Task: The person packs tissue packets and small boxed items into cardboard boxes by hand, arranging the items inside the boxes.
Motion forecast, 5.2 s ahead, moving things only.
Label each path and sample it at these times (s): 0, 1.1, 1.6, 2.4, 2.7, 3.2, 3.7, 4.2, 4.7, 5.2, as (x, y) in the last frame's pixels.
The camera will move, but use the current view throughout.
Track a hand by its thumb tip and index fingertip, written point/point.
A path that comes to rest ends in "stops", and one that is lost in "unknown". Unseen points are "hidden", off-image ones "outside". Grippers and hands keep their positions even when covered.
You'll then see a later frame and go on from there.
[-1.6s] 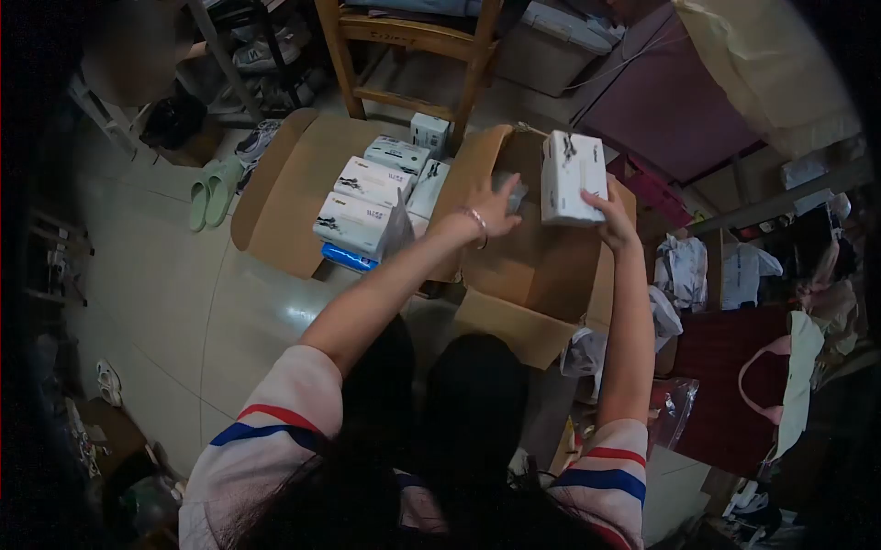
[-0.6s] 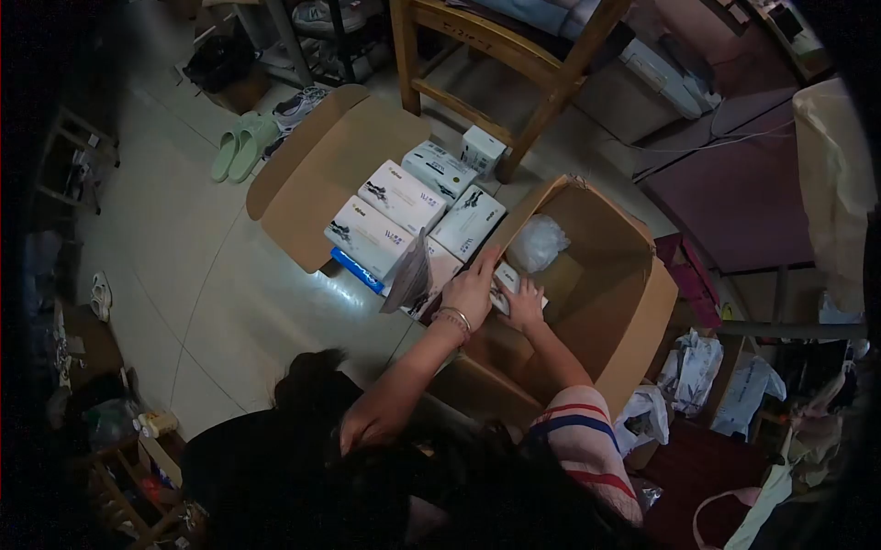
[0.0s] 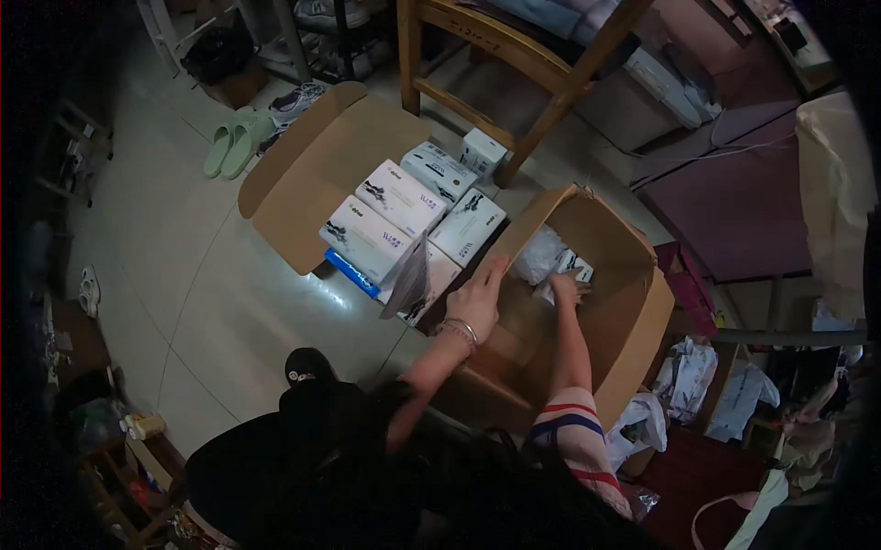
white tissue pack with ink print: (482, 153) (476, 146) (469, 151) (634, 259) (590, 274) (584, 289) stops
white tissue pack with ink print: (468, 225) (468, 225) (468, 225) (468, 225) (468, 225) (468, 225) (462, 230) (460, 230) (464, 229) (479, 200)
left hand: (482, 300)/(499, 256) (499, 295)/(491, 273) (491, 297)/(490, 290) (490, 305)/(525, 256) (490, 298)/(525, 259) (491, 301)/(522, 260) (478, 258)/(462, 244) (475, 240)/(447, 227) (473, 252)/(455, 236) (503, 265)/(489, 232)
right hand: (556, 272)/(585, 265) (471, 163)/(485, 147) (468, 169)/(487, 137) (628, 296)/(663, 260) (571, 286)/(569, 267) (581, 204)/(593, 195) (451, 202)/(487, 192) (456, 207)/(493, 186) (456, 205)/(502, 184) (476, 177)/(500, 164)

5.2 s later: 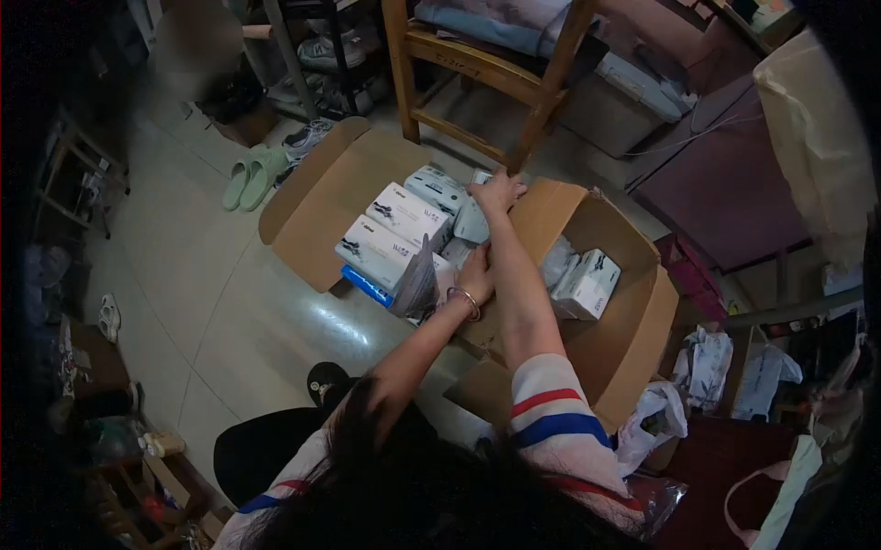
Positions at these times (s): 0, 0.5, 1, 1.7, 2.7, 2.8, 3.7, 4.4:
white tissue pack with ink print: (476, 210) (490, 177) (496, 168) (603, 243) (553, 326) (552, 325) hidden (550, 337)
left hand: (503, 266)/(488, 238) (498, 275)/(477, 233) (491, 281)/(469, 256) (604, 253)/(581, 199) (506, 315)/(520, 302) (503, 319)/(519, 302) (513, 287)/(523, 256) (502, 285)/(516, 252)
right hand: (471, 190)/(493, 177) (472, 182)/(491, 158) (478, 165)/(510, 156) (629, 224)/(639, 213) (524, 341)/(525, 332) (523, 347)/(526, 335) (411, 203)/(414, 196) (432, 273)/(428, 266)

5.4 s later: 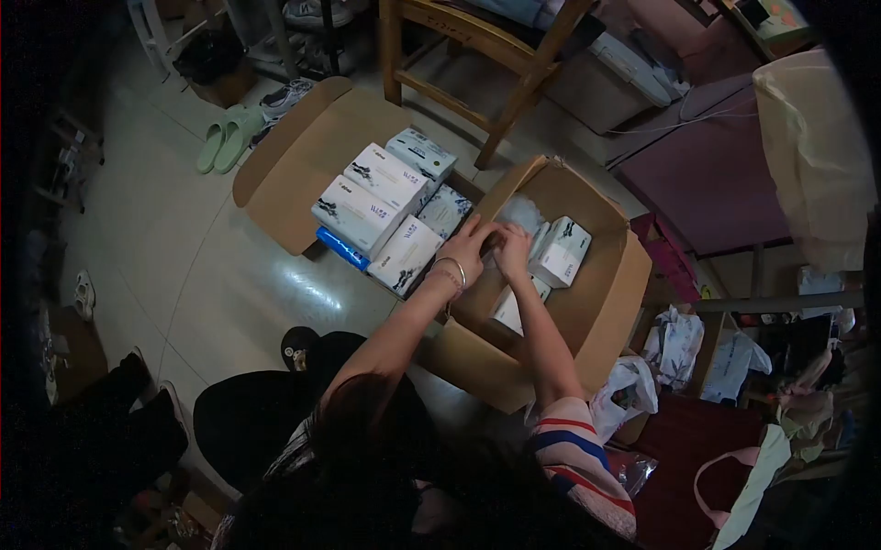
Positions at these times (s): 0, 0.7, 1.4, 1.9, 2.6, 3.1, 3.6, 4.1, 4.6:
large white tissue pack: (355, 214) (362, 213) (589, 231) (557, 272) (545, 293) (534, 302) stops
white tissue pack with blue lettering: (387, 177) (387, 177) (387, 177) (387, 177) (387, 177) (387, 177) (379, 168) (614, 206) (582, 242)
left hand: (470, 255)/(497, 227) (344, 192)/(325, 182) (541, 242)/(525, 212) (529, 300)/(514, 316) (517, 328)/(522, 309) (360, 135)/(352, 127) (354, 154)/(339, 158) (623, 202)/(603, 146) (564, 262)/(562, 237)
right hand: (497, 247)/(494, 242) (405, 175)/(409, 174) (642, 223)/(649, 223) (548, 270)/(568, 253) (527, 290)/(534, 298) (488, 217)/(494, 221) (376, 188)/(417, 183) (597, 231)/(621, 244) (560, 261)/(584, 282)

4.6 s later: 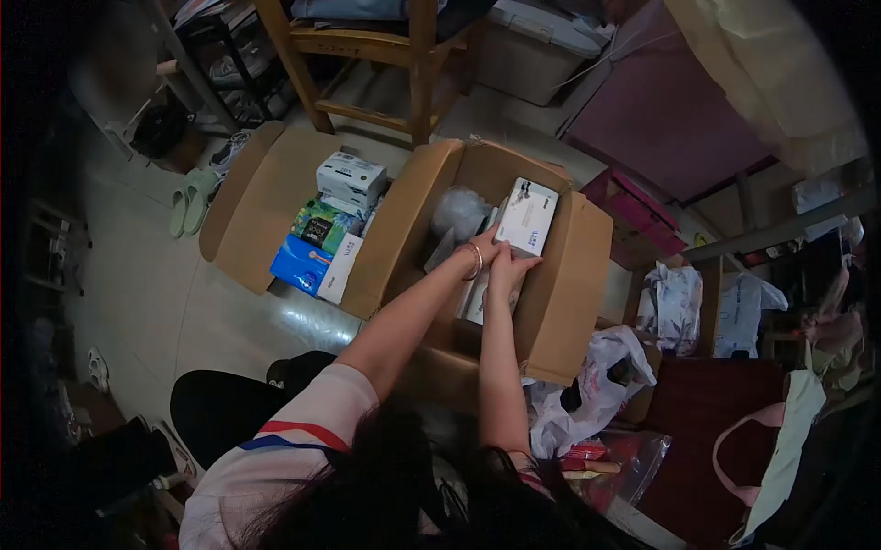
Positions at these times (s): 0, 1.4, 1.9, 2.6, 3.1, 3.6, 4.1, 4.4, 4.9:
white tissue pack with barcode: (351, 179) (362, 181) (311, 114) (509, 288) (507, 281) stops
pinkish white tissue pack: (340, 268) (340, 268) (340, 268) (340, 268) (340, 268) (340, 268) (349, 264) (300, 234) (471, 320)
left hand: (510, 243)/(505, 217) (358, 171)/(336, 173) (297, 104)/(274, 114) (511, 280)/(495, 251) (507, 280)/(490, 277) (294, 147)/(288, 139) (353, 292)/(336, 256) (318, 275)/(282, 239) (429, 337)/(475, 273)

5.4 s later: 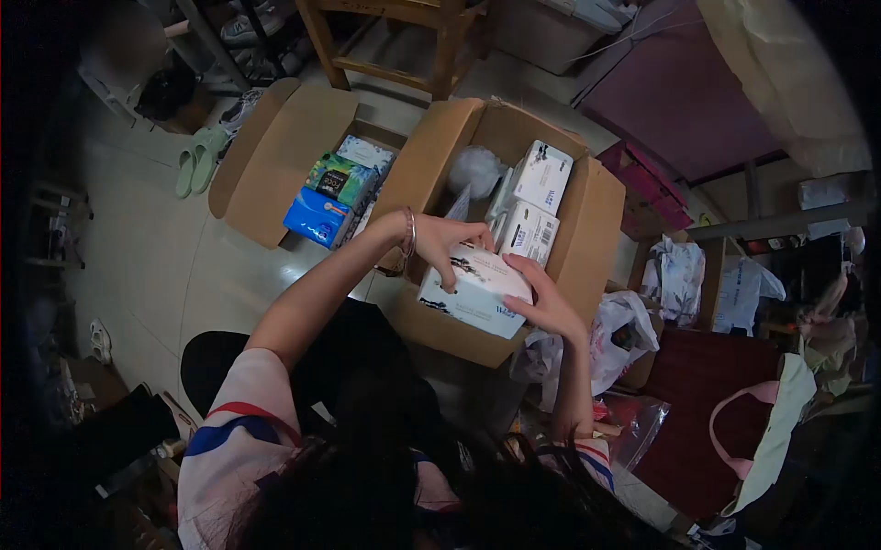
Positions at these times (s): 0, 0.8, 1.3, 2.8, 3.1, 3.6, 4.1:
pinkish white tissue pack: (476, 289) (485, 292) (475, 291) (456, 258) (458, 257) (464, 233) (457, 248)
left hand: (446, 290)/(489, 253) (491, 285)/(478, 273) (487, 290)/(462, 272) (452, 290)/(465, 259) (450, 261)/(466, 244) (463, 258)/(482, 246) (476, 204)/(483, 188)
right hand: (504, 298)/(509, 258) (513, 274)/(525, 273) (488, 306)/(495, 299) (507, 264)/(503, 255) stops

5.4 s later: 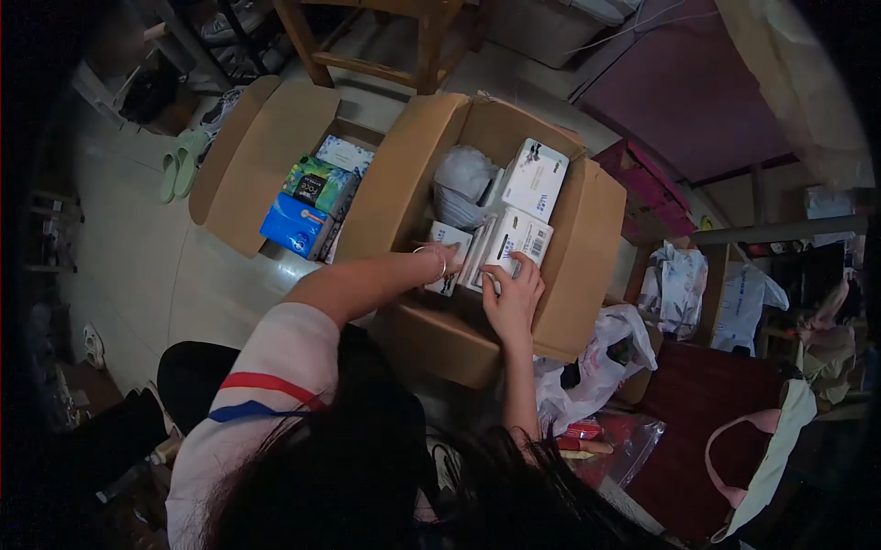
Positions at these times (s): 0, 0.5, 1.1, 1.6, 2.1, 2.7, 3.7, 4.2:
blue tissue pack: (296, 225) (296, 225) (296, 225) (291, 223) (265, 169) (457, 244) (447, 243) (447, 243)
green tissue pack: (318, 184) (318, 184) (318, 184) (318, 184) (318, 184) (318, 184) (324, 186) (287, 109)
left hand: (453, 284)/(462, 256) (444, 266)/(473, 250) (316, 45)/(305, 29) (322, 245)/(290, 189) (292, 180)/(239, 144) (436, 278)/(484, 228) (316, 206)/(336, 158) (287, 100)/(294, 98)

